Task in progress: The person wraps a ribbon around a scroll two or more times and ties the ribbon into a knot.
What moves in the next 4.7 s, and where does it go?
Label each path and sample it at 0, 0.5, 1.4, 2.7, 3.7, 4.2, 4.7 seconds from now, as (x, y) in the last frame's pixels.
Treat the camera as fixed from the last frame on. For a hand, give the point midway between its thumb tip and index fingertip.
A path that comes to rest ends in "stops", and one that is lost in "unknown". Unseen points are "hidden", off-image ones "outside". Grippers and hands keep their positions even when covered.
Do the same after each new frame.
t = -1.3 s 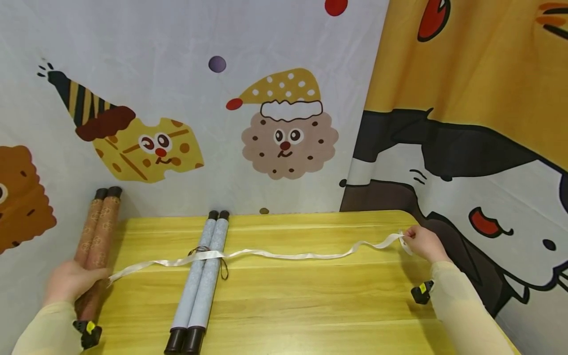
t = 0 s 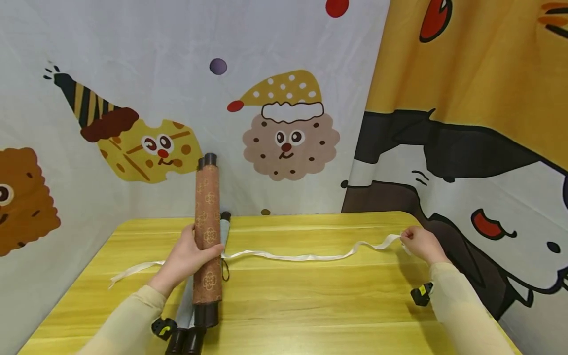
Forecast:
brown patterned scroll: (208, 240) (258, 254) (270, 263) (277, 272) stops
white satin ribbon: (277, 257) (279, 258) (290, 259) (296, 260) stops
left hand: (209, 235) (263, 249) (276, 262) (236, 233) (166, 260) (161, 270) (145, 244)
right hand: (407, 240) (400, 240) (387, 237) (382, 238) (384, 240) (385, 241) (389, 234)

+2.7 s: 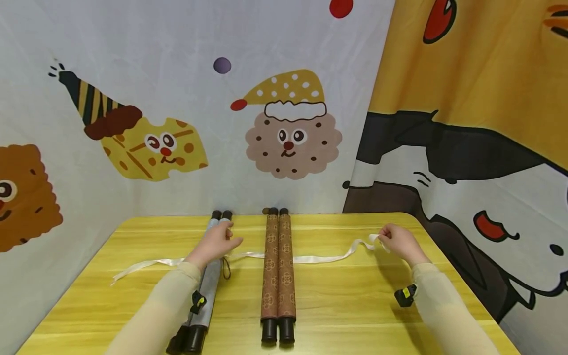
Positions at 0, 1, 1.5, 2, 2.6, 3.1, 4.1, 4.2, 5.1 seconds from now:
white satin ribbon: (297, 259) (297, 259) (298, 259) (298, 259) (297, 256) (296, 255) (296, 254) (296, 256) (268, 248)
left hand: (237, 232) (168, 258) (163, 268) (147, 242) (119, 220) (113, 220) (134, 213) (139, 215) (185, 232)
right hand: (383, 239) (386, 241) (386, 242) (391, 235) (400, 221) (399, 222) (358, 175) (343, 173) (234, 210)

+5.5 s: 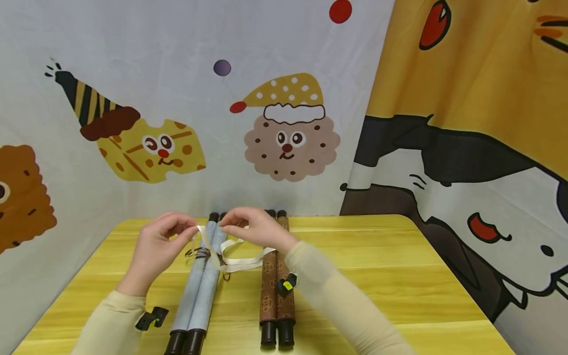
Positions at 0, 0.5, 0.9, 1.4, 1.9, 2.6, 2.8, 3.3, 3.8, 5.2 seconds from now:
white satin ribbon: (269, 251) (251, 263) (269, 249) (275, 249) (276, 253) (279, 250) (282, 249) (286, 246) (283, 243) (282, 255)
left hand: (196, 230) (207, 229) (207, 229) (226, 236) (244, 253) (274, 249) (280, 247) (279, 252) (276, 248) (275, 262)
right hand: (222, 230) (221, 237) (263, 219) (311, 216) (334, 223) (349, 216) (353, 211) (355, 210) (354, 209) (313, 180)

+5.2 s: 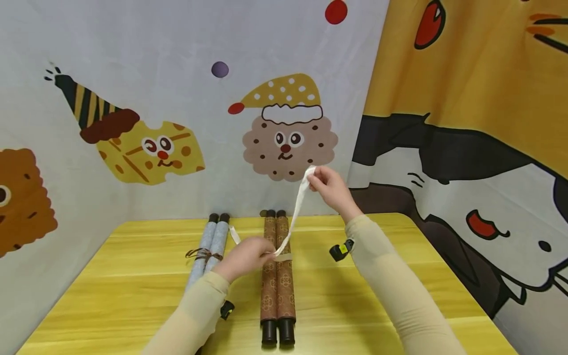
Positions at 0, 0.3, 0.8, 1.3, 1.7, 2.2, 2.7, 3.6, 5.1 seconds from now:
white satin ribbon: (281, 254) (282, 258) (282, 253) (280, 243) (278, 241) (277, 241) (280, 243) (285, 236) (275, 216)
left hand: (275, 261) (275, 265) (275, 257) (269, 239) (264, 234) (263, 233) (272, 235) (284, 227) (275, 208)
right hand: (311, 179) (276, 184) (292, 207) (302, 223) (301, 230) (291, 241) (292, 243) (306, 243) (279, 237)

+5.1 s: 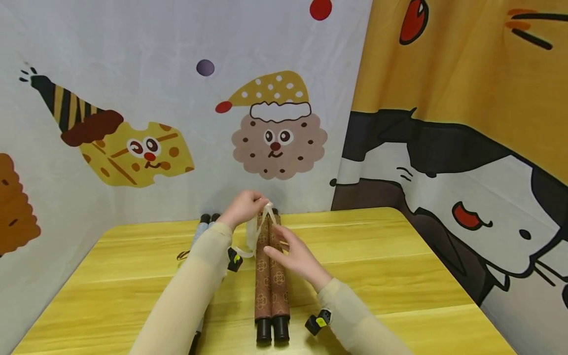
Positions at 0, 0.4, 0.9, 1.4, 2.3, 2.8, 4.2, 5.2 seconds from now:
white satin ribbon: (266, 215) (266, 212) (266, 214) (269, 214) (271, 213) (275, 217) (273, 252) (270, 229)
left hand: (266, 207) (265, 204) (266, 206) (267, 208) (267, 210) (266, 214) (262, 255) (230, 223)
right hand: (270, 235) (267, 230) (261, 222) (262, 223) (273, 226) (292, 225) (302, 229) (305, 229)

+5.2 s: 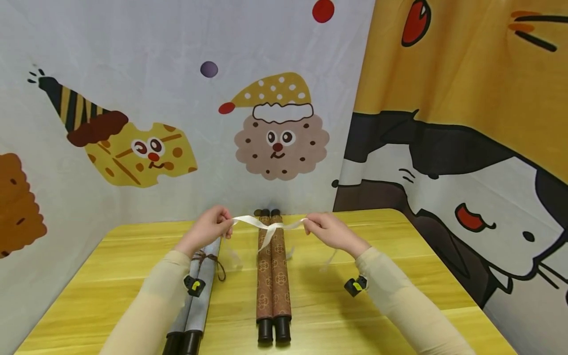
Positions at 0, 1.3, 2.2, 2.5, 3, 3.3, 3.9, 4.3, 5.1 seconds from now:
white satin ribbon: (272, 229) (272, 251) (281, 253) stops
left hand: (233, 223) (183, 252) (191, 253) (187, 257) (192, 261) (199, 246) (245, 248) (249, 256) (272, 234)
right hand: (307, 229) (356, 249) (366, 250) (363, 252) (362, 252) (363, 254) stops

